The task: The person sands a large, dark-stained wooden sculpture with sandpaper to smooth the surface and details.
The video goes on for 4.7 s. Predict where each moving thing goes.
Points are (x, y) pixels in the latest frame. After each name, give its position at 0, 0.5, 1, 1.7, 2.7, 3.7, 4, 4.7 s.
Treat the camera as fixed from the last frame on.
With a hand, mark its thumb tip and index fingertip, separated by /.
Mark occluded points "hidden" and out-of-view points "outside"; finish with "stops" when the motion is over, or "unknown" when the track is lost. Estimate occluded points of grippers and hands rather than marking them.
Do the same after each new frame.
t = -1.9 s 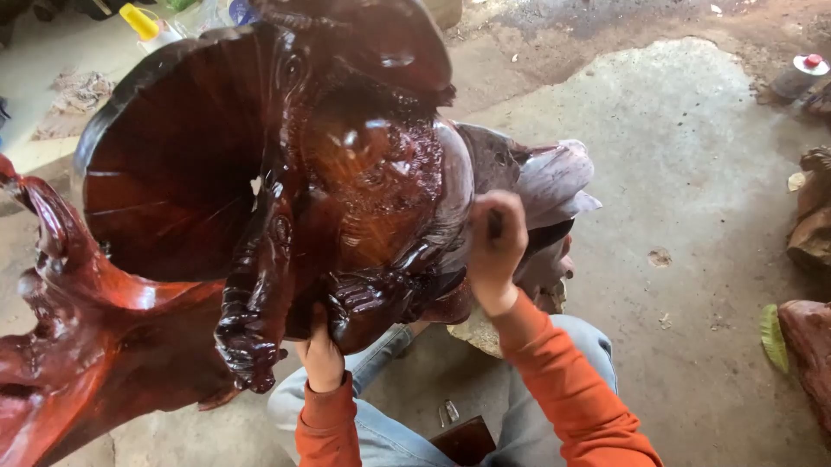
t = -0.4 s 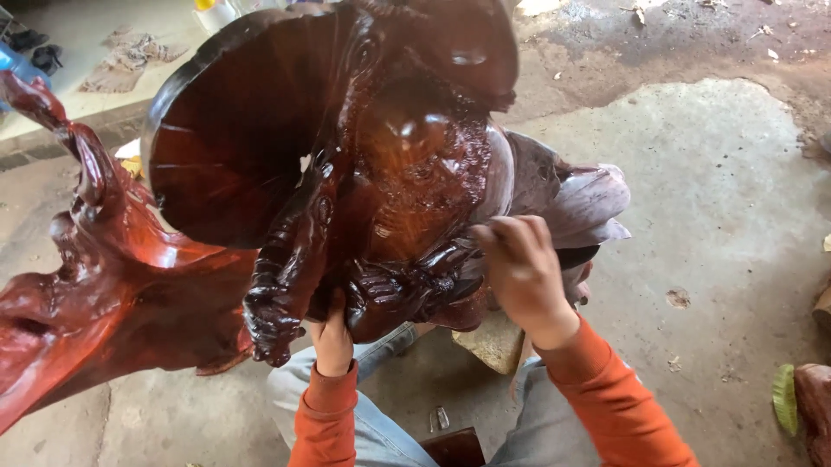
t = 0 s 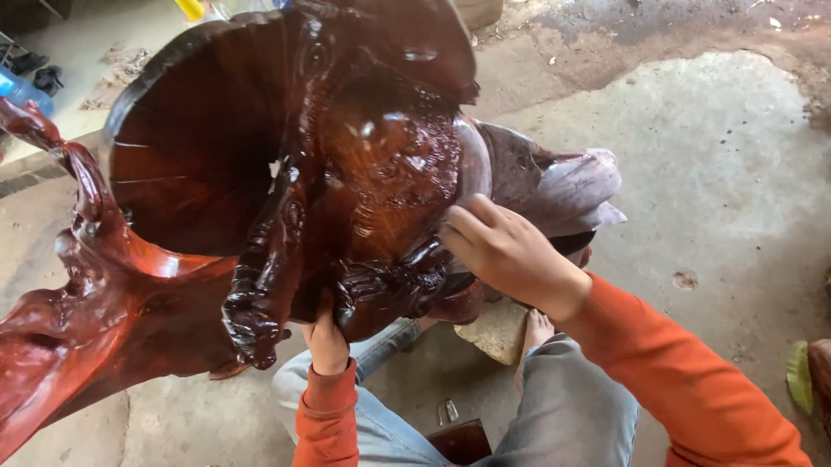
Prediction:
right hand: (445, 223)/(452, 237) (461, 225)/(471, 238) (451, 227)/(457, 239) (447, 237)/(445, 241) (463, 242)/(458, 243) (451, 240)/(449, 238) (437, 227)/(437, 233) (450, 232)/(441, 237)

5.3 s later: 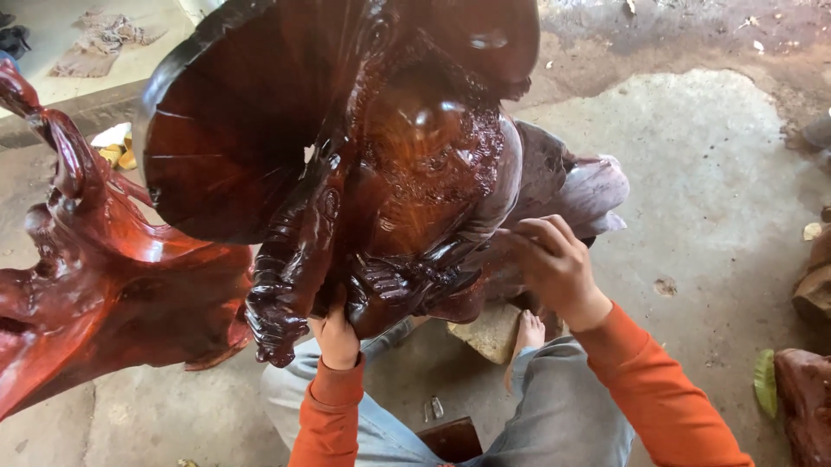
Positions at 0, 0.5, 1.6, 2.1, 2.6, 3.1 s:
small piece of sandpaper: (503, 235) (525, 221) (540, 216) (556, 214) (535, 223) (527, 225)
left hand: (341, 287)/(333, 266) (343, 285)/(336, 266) (326, 284)/(324, 264) (324, 282)/(321, 262) (332, 272)/(329, 255) (331, 278)/(319, 261)
right hand: (511, 238)/(501, 233) (529, 216)/(525, 225) (531, 203)/(537, 205) (547, 199)/(567, 197) (532, 206)/(538, 209) (521, 207)/(530, 211)

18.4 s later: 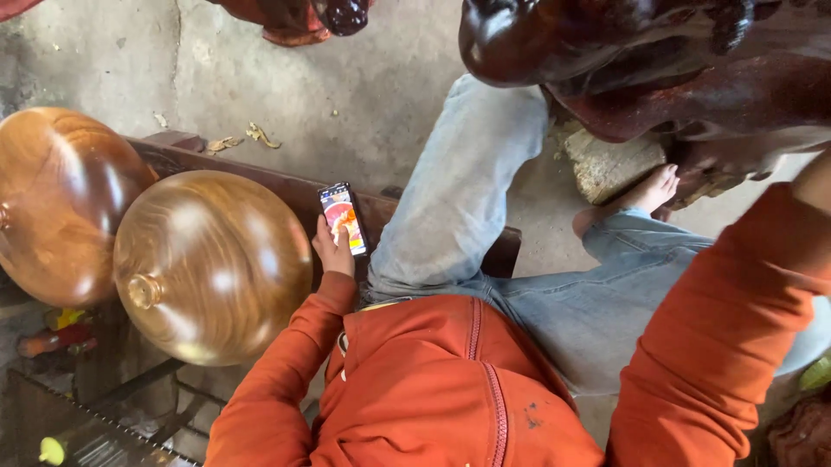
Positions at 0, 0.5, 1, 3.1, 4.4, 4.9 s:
small piece of sandpaper: hidden (722, 89) (747, 87) (781, 73) (672, 94) (725, 100)
left hand: (342, 228)/(319, 216) (420, 166)/(406, 130) (460, 157)/(444, 105) (320, 209)/(282, 187) (403, 216)/(385, 174) (408, 216)/(392, 173)

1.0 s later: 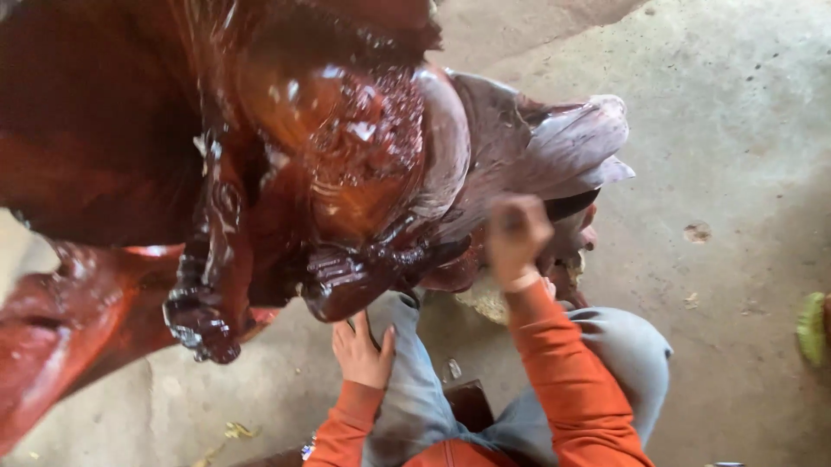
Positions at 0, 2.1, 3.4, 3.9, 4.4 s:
small piece of sandpaper: (512, 221) (517, 211) (483, 237) (511, 227) (515, 222)
left hand: (392, 330)/(360, 303) (314, 423)/(273, 422) (374, 398)/(345, 372) stops
right hand: (500, 200)/(505, 204) (503, 188)/(513, 191) (471, 220)/(475, 233) (499, 210)/(504, 213) (507, 194)/(508, 207)

